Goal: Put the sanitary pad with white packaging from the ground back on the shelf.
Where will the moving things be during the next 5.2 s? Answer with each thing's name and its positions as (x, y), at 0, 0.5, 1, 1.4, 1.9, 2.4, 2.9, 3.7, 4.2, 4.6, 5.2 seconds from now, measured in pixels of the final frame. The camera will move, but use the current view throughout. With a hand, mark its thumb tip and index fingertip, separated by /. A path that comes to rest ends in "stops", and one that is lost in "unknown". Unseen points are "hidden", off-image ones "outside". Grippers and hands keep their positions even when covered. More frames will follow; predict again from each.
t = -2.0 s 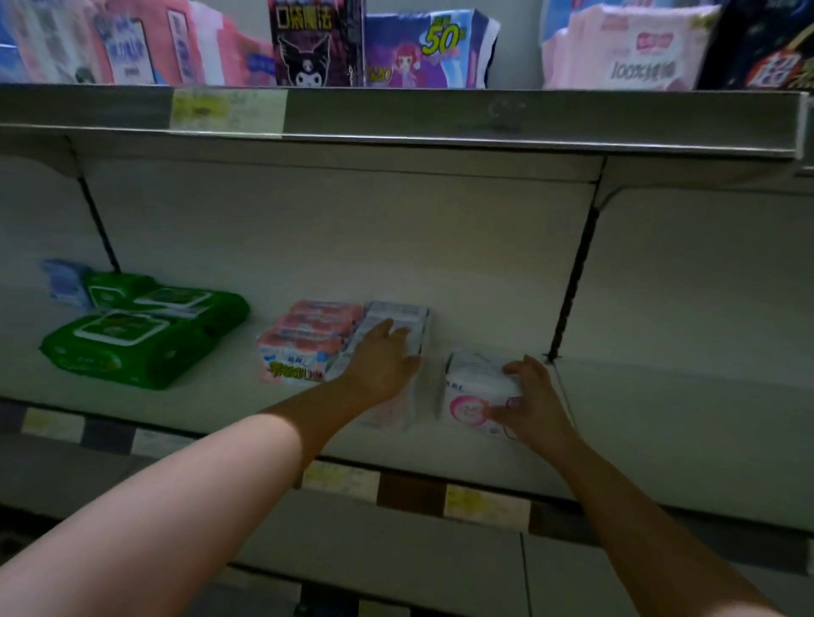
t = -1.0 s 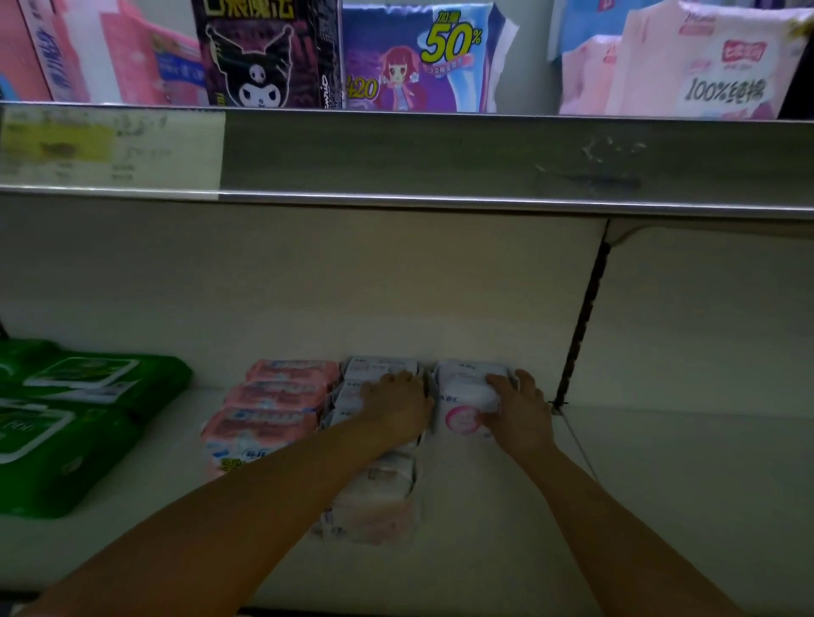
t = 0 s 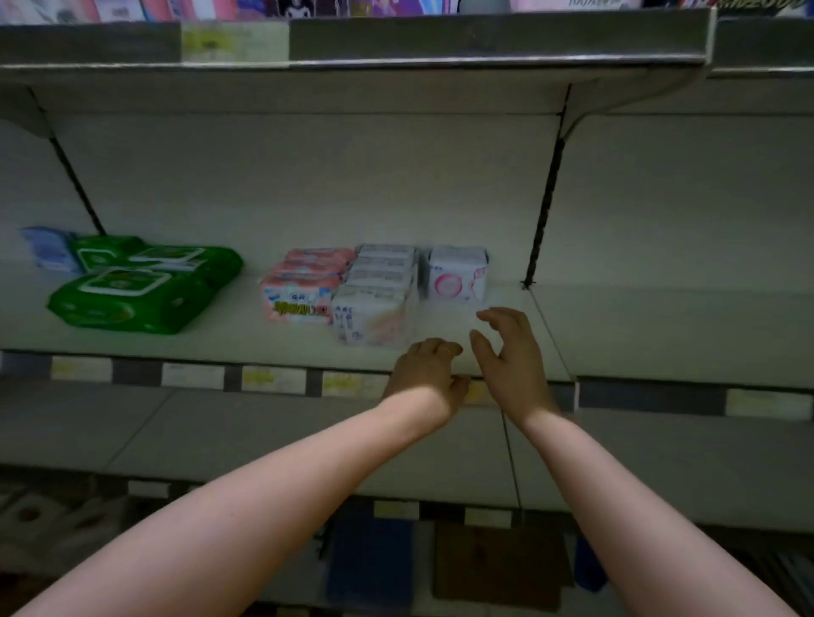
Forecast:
white ABC sanitary pad pack: hidden outside outside outside outside outside outside outside (515, 561) (496, 470) (484, 336)
left hand: (464, 377)/(457, 347) (412, 561)/(406, 520) (440, 607)/(431, 579) outside outside outside outside outside (510, 616)/(469, 534) (486, 548)/(438, 449) (434, 322)/(417, 290)
right hand: (474, 338)/(475, 320) (464, 530)/(466, 498) (488, 604)/(484, 582) outside outside outside outside outside/(485, 570) (524, 595)/(519, 481) (507, 527)/(512, 389) (478, 360)/(496, 298)

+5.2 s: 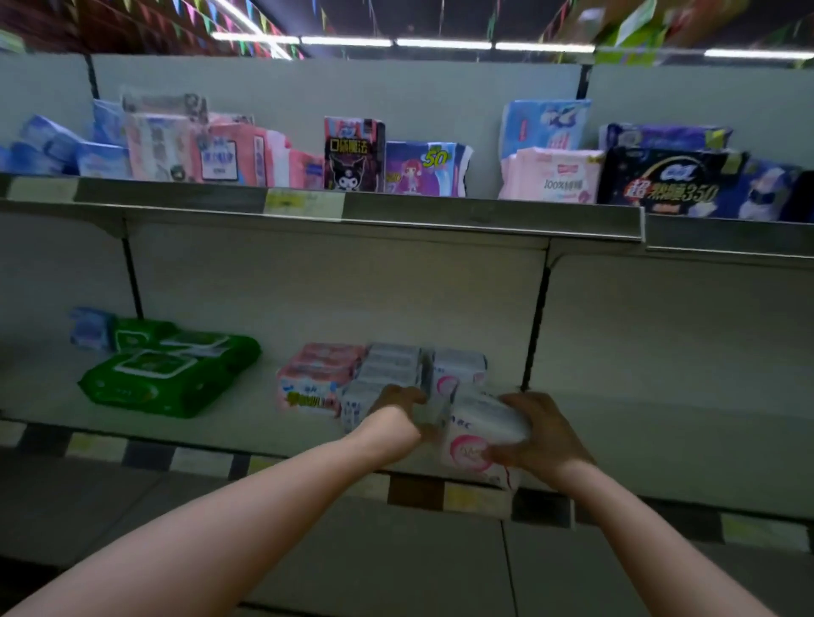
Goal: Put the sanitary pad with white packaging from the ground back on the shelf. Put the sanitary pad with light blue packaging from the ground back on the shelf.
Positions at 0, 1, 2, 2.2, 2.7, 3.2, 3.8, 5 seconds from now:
white ABC sanitary pad pack: (482, 436) (455, 401) (447, 389) stops
left hand: (438, 420)/(423, 389) (417, 369)/(417, 355) (493, 389)/(486, 368) (552, 436)/(538, 413) (625, 551)/(599, 521) outside/(565, 586) outside outside
right hand: (476, 460)/(493, 401) (449, 401)/(459, 358) (506, 371)/(513, 348) (561, 408)/(561, 385) (644, 514)/(628, 487) (619, 584)/(607, 547) outside outside

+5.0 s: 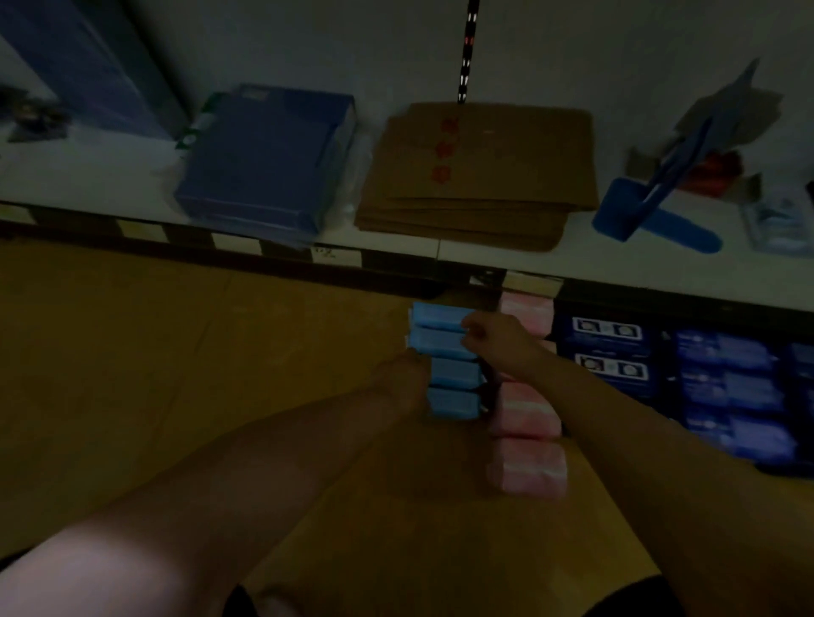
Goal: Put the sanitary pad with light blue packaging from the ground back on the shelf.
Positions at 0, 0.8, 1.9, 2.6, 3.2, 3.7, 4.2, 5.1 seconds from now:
light blue sanitary pad pack: (453, 403) (451, 404) (445, 352) (470, 134) hidden hidden hidden hidden
light blue sanitary pad pack: (454, 373) (439, 370) (460, 290) (506, 102) hidden hidden hidden hidden
left hand: (432, 399)/(426, 357) (419, 397)/(418, 369) (419, 347)/(425, 316) (415, 164)/(437, 145) unknown
right hand: (462, 337)/(461, 321) (461, 370)/(461, 350) (480, 291)/(482, 273) (575, 108)/(566, 97) unknown

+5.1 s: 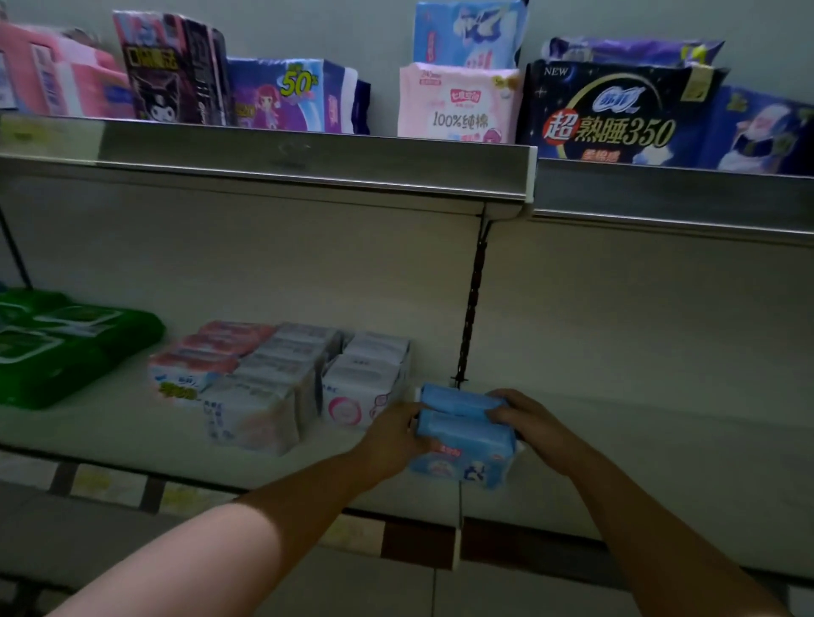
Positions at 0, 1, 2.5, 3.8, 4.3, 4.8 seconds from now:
light blue sanitary pad pack: (463, 449) (437, 388) (451, 384) (451, 384) (451, 384) hidden
light blue sanitary pad pack: (460, 402) (437, 355) (453, 354) (453, 354) (453, 354) hidden
left hand: (440, 442)/(439, 418) (404, 375)/(388, 351) (447, 492)/(440, 453) outside outside outside
right hand: (484, 411)/(479, 398) (454, 396)/(445, 339) (473, 446)/(467, 428) outside outside outside

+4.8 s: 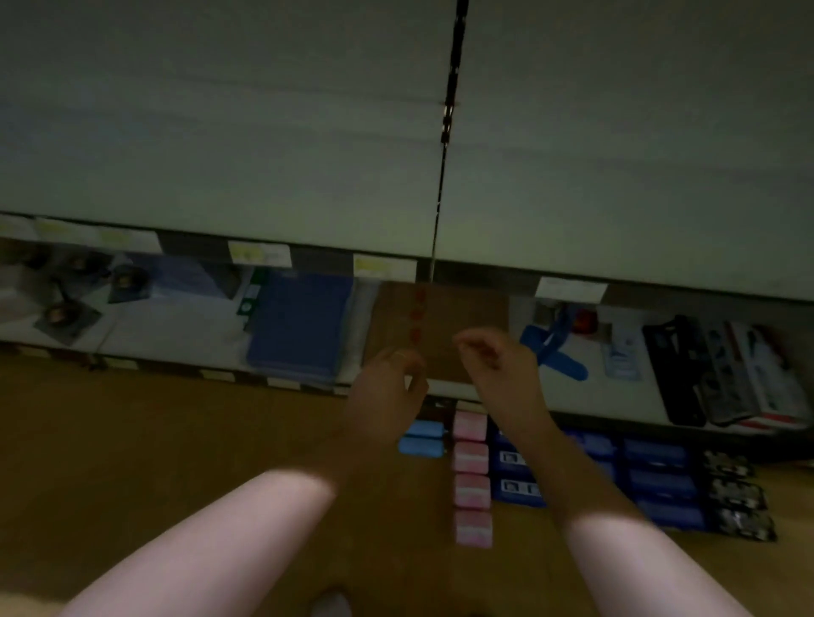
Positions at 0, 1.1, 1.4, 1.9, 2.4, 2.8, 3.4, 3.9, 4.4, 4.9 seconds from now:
light blue sanitary pad pack: (422, 447) (423, 447) (426, 447) (424, 445) (420, 451) (414, 432) (418, 445) (438, 438) (517, 313) hidden
light blue sanitary pad pack: (425, 429) (420, 431) (416, 425) (417, 425) (425, 426) (423, 402) (424, 408) (450, 376) (601, 20) hidden
left hand: (417, 374)/(423, 361) (411, 450)/(407, 430) (411, 456)/(409, 429) (411, 448)/(408, 425) (407, 463)/(407, 435) (404, 443)/(400, 419) (407, 448)/(407, 424) (418, 436)/(417, 400) (439, 346)/(445, 237) unknown
right hand: (463, 349)/(449, 339) (425, 422)/(423, 415) (427, 431)/(422, 412) (431, 431)/(425, 412) (436, 428)/(434, 408) (435, 396)/(436, 386) (436, 416)/(438, 399) (467, 388)/(470, 363) (660, 170)/(653, 98) unknown

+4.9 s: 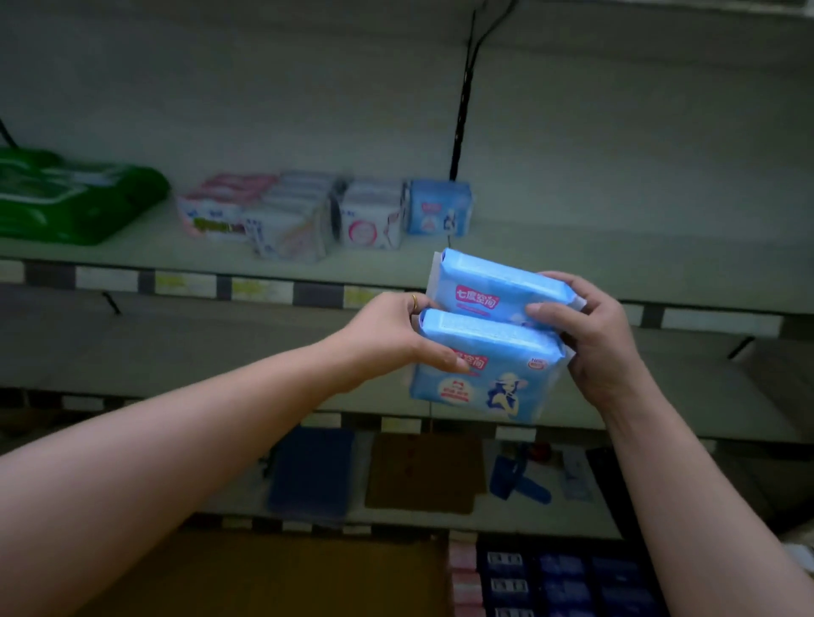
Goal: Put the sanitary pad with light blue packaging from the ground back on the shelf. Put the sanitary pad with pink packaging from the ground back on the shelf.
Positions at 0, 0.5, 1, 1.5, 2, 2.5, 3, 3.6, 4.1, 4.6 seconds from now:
light blue sanitary pad pack: (488, 366) (476, 248) (449, 247) (431, 242) (433, 238) (433, 235) (434, 237) (426, 227) (441, 229) (441, 229)
light blue sanitary pad pack: (501, 289) (486, 196) (445, 218) (440, 202) (440, 204) (439, 200) (440, 204) (429, 194) (445, 200) (445, 200)
left hand: (461, 371)/(465, 330) (466, 249)/(455, 214) (445, 249)/(436, 221) (428, 217)/(425, 186) (392, 205)/(380, 186) (393, 204)/(382, 188) (394, 203)/(382, 189) (399, 182)/(389, 164) (507, 247)/(493, 222) (565, 333)/(552, 303)
right hand: (529, 311)/(528, 281) (499, 208)/(512, 178) (460, 223)/(460, 212) (432, 260)/(425, 201) (431, 282)/(426, 223) (435, 279)/(428, 221) (434, 277)/(432, 219) (428, 226)/(441, 197) (522, 226)/(522, 192) (590, 307)/(580, 298)

